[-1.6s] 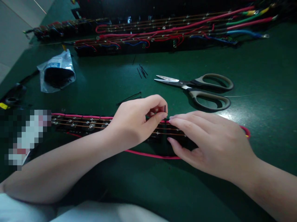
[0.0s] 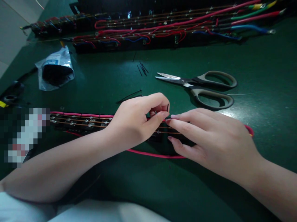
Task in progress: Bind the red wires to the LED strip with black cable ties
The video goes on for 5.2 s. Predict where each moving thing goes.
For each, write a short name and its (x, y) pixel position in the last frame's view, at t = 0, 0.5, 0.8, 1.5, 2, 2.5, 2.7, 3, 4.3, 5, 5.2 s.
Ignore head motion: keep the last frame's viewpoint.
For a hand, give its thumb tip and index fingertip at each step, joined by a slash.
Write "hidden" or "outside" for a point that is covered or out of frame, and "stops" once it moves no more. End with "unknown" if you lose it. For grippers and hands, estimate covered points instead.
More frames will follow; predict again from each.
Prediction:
black cable tie: (168, 110) (169, 109) (169, 110) (170, 109) (170, 110) (167, 111) (168, 111) (166, 111) (169, 106) stops
left hand: (164, 111)/(165, 114) (164, 110)/(168, 110) (163, 108)/(166, 108) (165, 112)/(166, 115) (165, 112)/(167, 115) (162, 110)/(166, 115) (164, 111)/(166, 115) (162, 110)/(166, 115) (156, 109)/(166, 117) (157, 111)/(164, 118) (153, 111)/(162, 118)
right hand: (175, 131)/(171, 128) (176, 131)/(172, 127) (177, 130)/(172, 127) (176, 130)/(171, 126) (176, 130)/(171, 125) (175, 130)/(171, 123) (175, 130)/(171, 123) (177, 130)/(170, 119) (176, 130)/(173, 124) (175, 131)/(177, 129) (176, 130)/(173, 124)

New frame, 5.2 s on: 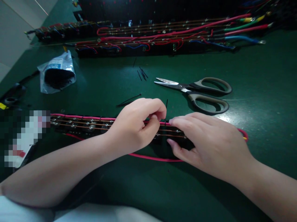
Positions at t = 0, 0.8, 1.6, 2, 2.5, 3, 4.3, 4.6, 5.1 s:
black LED strip with red wires: (158, 134) (158, 134) (158, 133) (159, 133) (157, 133) (157, 133) (148, 129) (145, 130) (145, 131)
left hand: (152, 115)/(161, 122) (151, 117)/(160, 123) (149, 116)/(155, 125) (148, 116)/(153, 123) (147, 116)/(150, 121) (146, 116)/(150, 118) (141, 97)/(140, 95) (133, 95)/(135, 96) (128, 98)/(127, 99)
right hand: (174, 134)/(171, 127) (174, 133)/(168, 125) (173, 134)/(174, 131) stops

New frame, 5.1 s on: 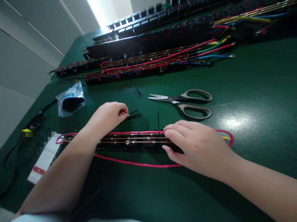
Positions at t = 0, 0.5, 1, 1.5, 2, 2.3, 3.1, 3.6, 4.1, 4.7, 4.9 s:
black cable tie: (132, 112) (131, 109) (161, 135) (166, 135) stops
left hand: (127, 114)/(127, 115) (127, 114)/(126, 117) (156, 137)/(156, 140) (162, 135)/(162, 135) (159, 132)/(162, 136) stops
right hand: (167, 141)/(166, 139) (167, 142)/(166, 138) (173, 135)/(171, 136) (172, 136)/(172, 138) (171, 136)/(171, 139) (170, 137)/(170, 139) (171, 134)/(169, 135) (173, 133)/(167, 132) (173, 134)/(170, 134) (170, 136)/(169, 135) (171, 135)/(169, 135)

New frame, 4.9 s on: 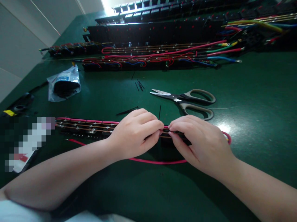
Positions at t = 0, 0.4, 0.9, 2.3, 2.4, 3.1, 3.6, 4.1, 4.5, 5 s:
black LED strip with red wires: (146, 134) (147, 135) (145, 133) (136, 130) (134, 129) (130, 129) (133, 128) (134, 129) (136, 128) (136, 129)
black cable tie: (166, 130) (171, 130) (171, 129) (194, 107) (190, 110) (182, 120) (181, 119) (184, 120) (185, 121) (185, 127)
left hand: (161, 128)/(162, 130) (162, 132)/(163, 128) (163, 135)/(162, 126) (164, 133)/(152, 124) (164, 132)/(151, 124) (165, 132)/(152, 124) (163, 130)/(152, 124) (179, 137)/(172, 125) (179, 139)/(173, 125) (178, 138)/(174, 123)
right hand: (172, 132)/(170, 132) (175, 131)/(173, 131) (175, 131)/(172, 131) (200, 106)/(204, 108) (197, 110)/(199, 110) (185, 120)/(185, 119) (185, 122)/(187, 124) (187, 121)/(188, 124) (187, 124)/(190, 125) (183, 130)/(185, 131)

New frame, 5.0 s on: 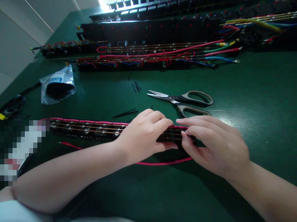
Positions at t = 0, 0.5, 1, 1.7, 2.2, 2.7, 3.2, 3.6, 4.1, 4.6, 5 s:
black cable tie: (181, 131) (181, 130) (183, 124) (183, 135) hidden hidden hidden hidden hidden hidden hidden
left hand: (175, 141)/(171, 126) (173, 141)/(168, 129) (172, 140)/(168, 132) (172, 139)/(166, 132) (172, 136)/(172, 127) (173, 137)/(172, 127) (172, 138)/(172, 126) (173, 139)/(172, 127) (173, 138)/(171, 129) (173, 137)/(180, 112) (173, 137)/(171, 126)
right hand: (180, 134)/(182, 136) (181, 135)/(182, 137) (188, 126)/(186, 125) (183, 138)/(184, 141) (186, 147)/(185, 153) (187, 148)/(186, 151) (186, 147)/(183, 148) (186, 146)/(184, 149) (188, 146)/(186, 150) (188, 146)/(186, 154) (186, 146)/(184, 149)

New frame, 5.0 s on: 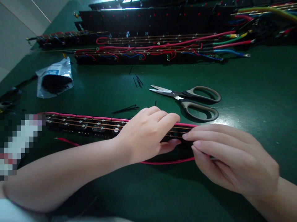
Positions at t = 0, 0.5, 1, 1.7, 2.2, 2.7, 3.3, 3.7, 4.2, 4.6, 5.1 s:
black cable tie: hidden hidden (179, 136) (179, 135) (183, 125) (180, 122) (179, 127) (178, 129) stops
left hand: (177, 135)/(175, 124) (175, 136)/(175, 126) (176, 138)/(178, 124) (175, 138)/(187, 116) (176, 138)/(186, 114) (169, 123)/(182, 112) (169, 123)/(179, 123) (168, 122)/(177, 127) (169, 124)/(176, 128) stops
right hand: (192, 146)/(190, 150) (183, 141)/(182, 144) (181, 141)/(182, 144) (181, 140)/(182, 143) (186, 128)/(187, 127) (185, 128)/(185, 128) (183, 128)/(184, 130) (183, 131)/(181, 133) (182, 132)/(180, 134) (181, 132)/(180, 133) (180, 131)/(179, 132)

